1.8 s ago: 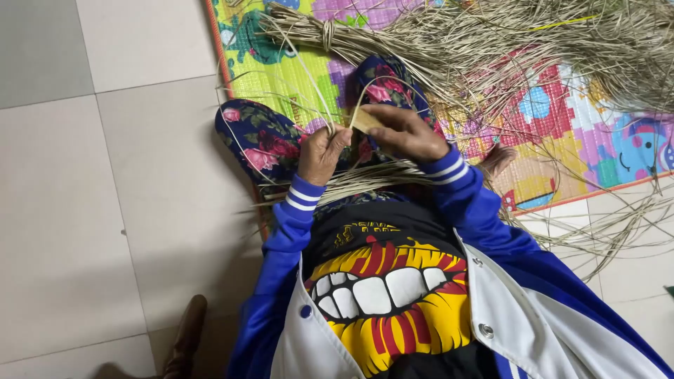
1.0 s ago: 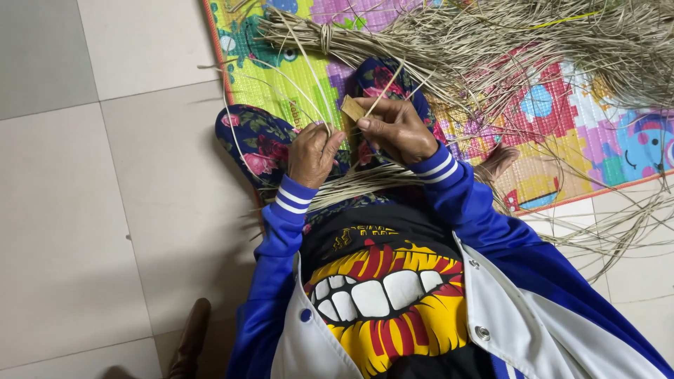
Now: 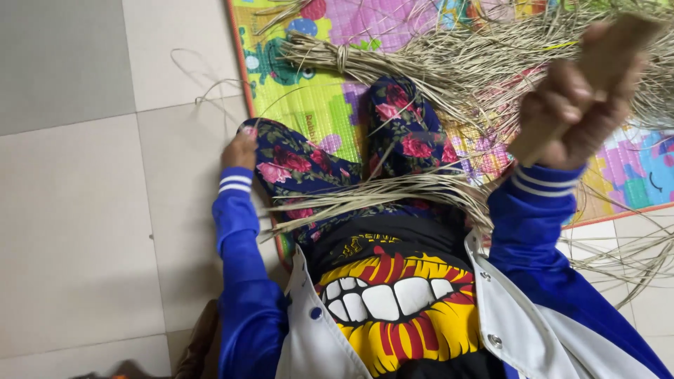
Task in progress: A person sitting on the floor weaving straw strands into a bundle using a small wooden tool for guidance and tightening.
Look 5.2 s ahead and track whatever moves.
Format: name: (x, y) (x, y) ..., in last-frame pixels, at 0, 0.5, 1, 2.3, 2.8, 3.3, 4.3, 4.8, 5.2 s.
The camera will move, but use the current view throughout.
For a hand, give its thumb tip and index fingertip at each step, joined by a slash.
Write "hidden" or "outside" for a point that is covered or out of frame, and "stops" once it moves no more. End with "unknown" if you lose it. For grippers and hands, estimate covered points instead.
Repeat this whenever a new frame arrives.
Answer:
small flat wooden tool: (584, 86) (407, 107) (544, 123) (471, 105) (368, 123) (399, 115) (468, 98) (480, 87) (419, 119)
few thin straw strands: (358, 132) (353, 123) (320, 95) (264, 159) (320, 132) (348, 136) (310, 107) (368, 103) hidden
loose slim bundle of straw: (390, 191) (390, 191) (390, 191) (390, 191) (390, 191) (390, 191) (390, 191) (390, 191) (353, 179)
left hand: (249, 140)/(253, 133) (335, 139)/(342, 141) (282, 150)/(288, 164) (17, 267)/(25, 263) (262, 113)/(272, 118) (336, 153)/(334, 157) (241, 105)/(245, 101) (266, 163)/(284, 151) (268, 216)/(270, 199)
right hand: (633, 66)/(601, 29) (395, 84)/(388, 87) (532, 102)/(542, 100) (460, 87)/(466, 97) (364, 115)/(370, 112) (365, 109)/(374, 109) (465, 65)/(464, 61) (495, 40)/(497, 30) unknown

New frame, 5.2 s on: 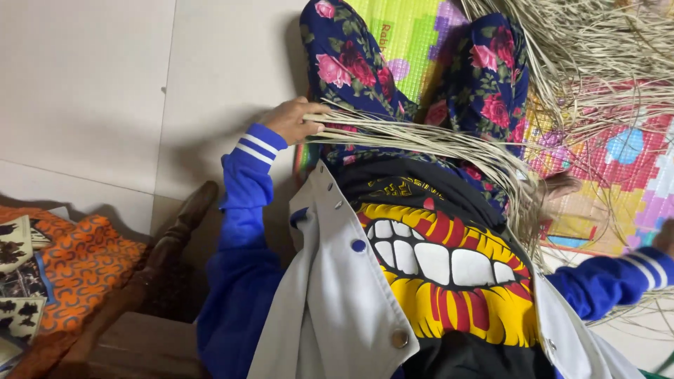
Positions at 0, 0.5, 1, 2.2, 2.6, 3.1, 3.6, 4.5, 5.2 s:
small flat wooden tool: (543, 112) (452, 112) (441, 115) (404, 147) (474, 123) (564, 92) (552, 84) (531, 69) (534, 37)
loose slim bundle of straw: (421, 137) (409, 133) (410, 134) (513, 172) (492, 166) (499, 165) (483, 142) stops
left hand: (319, 130)/(329, 113) (283, 117)/(292, 125) (293, 100)/(285, 103) (399, 166)/(397, 155) (375, 159)/(359, 157) (411, 136)/(392, 132) (407, 108)/(402, 105) (410, 105)/(429, 86) (416, 99)/(414, 92)

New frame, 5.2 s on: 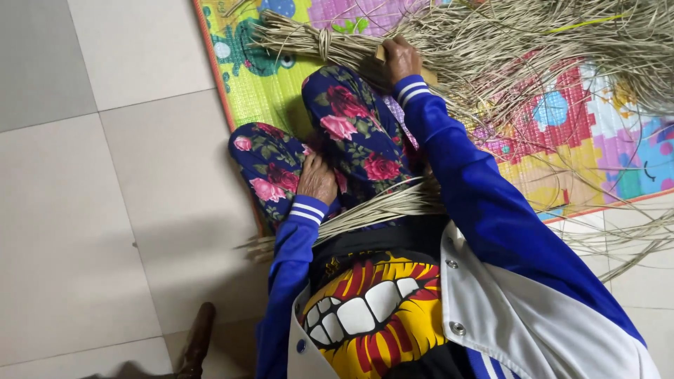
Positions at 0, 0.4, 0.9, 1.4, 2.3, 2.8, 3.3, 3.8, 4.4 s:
small flat wooden tool: (405, 63) (421, 93) (380, 149) (407, 165) (396, 177) (372, 184) (381, 182) (383, 203) (383, 193)
few thin straw strands: hidden (403, 75) (383, 128) (384, 148) (375, 148) (362, 134) (365, 136) (377, 142) (384, 152)
left hand: (334, 174)/(330, 168) (296, 144)/(295, 130) (336, 163)/(348, 168) (353, 169)/(359, 163) (368, 184)/(369, 182) (356, 167)/(360, 163) (363, 165)/(366, 168) (363, 171)/(362, 180) (365, 181)/(363, 187)
right hand: (387, 47)/(385, 48) (420, 85)/(424, 85) (365, 151)/(366, 159) (387, 140)/(383, 139) (372, 158)/(371, 163) (363, 190)/(368, 180) (363, 189)/(359, 189) (365, 163)/(366, 172) (362, 167)/(370, 181)

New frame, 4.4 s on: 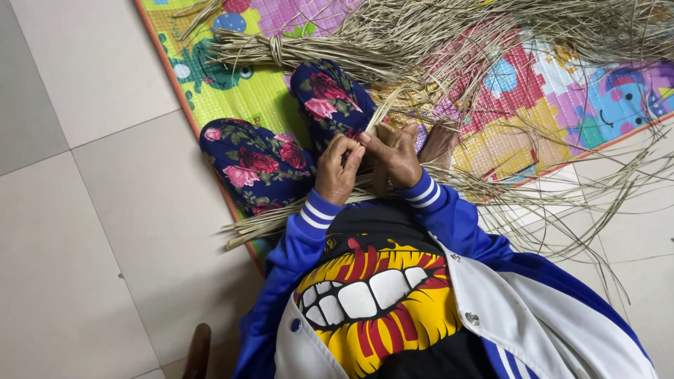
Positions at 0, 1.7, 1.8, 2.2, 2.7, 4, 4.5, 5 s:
small flat wooden tool: (381, 158) (410, 128) (405, 126) (368, 154) (387, 129) (539, 62) (580, 91) (364, 129)
few thin straw strands: (377, 116) (213, 181) (276, 133) (345, 116) (279, 120) (404, 88) (296, 111) (334, 109)
right hand: (358, 134)/(367, 149) (433, 92)/(428, 92) (428, 89)/(422, 89) (364, 110)/(359, 112) (401, 84)/(396, 85) (565, 18)/(563, 16) (640, 47)/(612, 43) (363, 88)/(349, 109)

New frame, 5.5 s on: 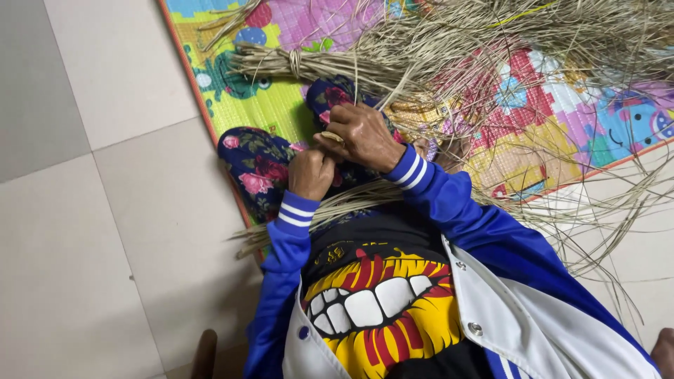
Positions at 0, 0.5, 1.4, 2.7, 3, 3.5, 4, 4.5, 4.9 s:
small flat wooden tool: (332, 139) (389, 80) (337, 151) (418, 69) (416, 41) (307, 161) (342, 115) (388, 89) (341, 151)
few thin straw strands: (329, 142) (370, 132) (339, 157) (361, 148) (308, 131) (325, 135) (323, 151) (290, 153) (317, 100)
left hand: (328, 159)/(323, 171) (356, 178)/(344, 199) (335, 170)/(334, 185) (320, 237)/(319, 256) (297, 195)/(307, 197) (306, 161)/(306, 176) (322, 190)/(325, 210) (198, 239)/(232, 260) (272, 159)/(289, 182)
right hand: (318, 139)/(336, 136) (382, 64)/(394, 77) (321, 152)/(336, 154) (403, 37)/(412, 45) (390, 32)/(394, 31) (297, 161)/(317, 155) (317, 101)/(322, 96) (373, 57)/(380, 64) (331, 143)/(322, 140)

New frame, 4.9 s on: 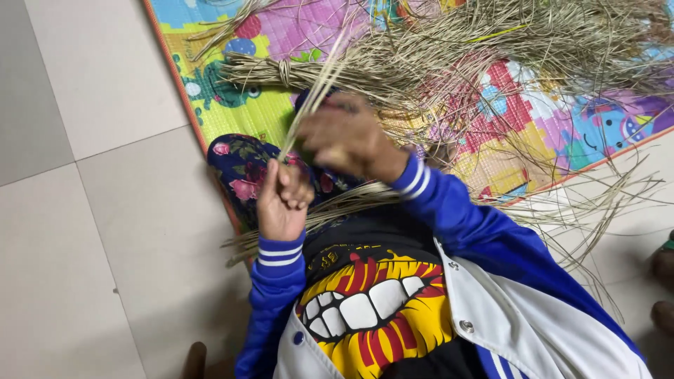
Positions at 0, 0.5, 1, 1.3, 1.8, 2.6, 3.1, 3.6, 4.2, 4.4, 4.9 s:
small flat wooden tool: (332, 156) (313, 156) (387, 76) (417, 83) (295, 176) (344, 108) (304, 139) (291, 151) (334, 87) (361, 59) (385, 73)
few thin straw strands: (307, 107) (326, 135) (317, 141) (307, 139) (322, 127) (265, 182) (250, 155) (260, 145) (321, 151) (315, 140) (205, 174)
left hand: (265, 165)/(282, 188) (292, 170)/(291, 202) (258, 211)/(249, 244) (289, 195)/(304, 201) (296, 187)/(294, 189) (194, 252)/(209, 274) (264, 149)/(276, 142) (293, 160)/(298, 164) (317, 178)/(319, 185) (283, 191)/(295, 200) unknown
right hand: (322, 148)/(313, 146) (293, 154)/(306, 156) (375, 48)/(386, 56) (419, 46)/(410, 61) (294, 180)/(297, 169) (327, 107)/(338, 114) (302, 143)/(313, 140) (289, 154)/(303, 145) (322, 86)/(324, 80) (344, 61)/(359, 74) (371, 77)/(379, 89)

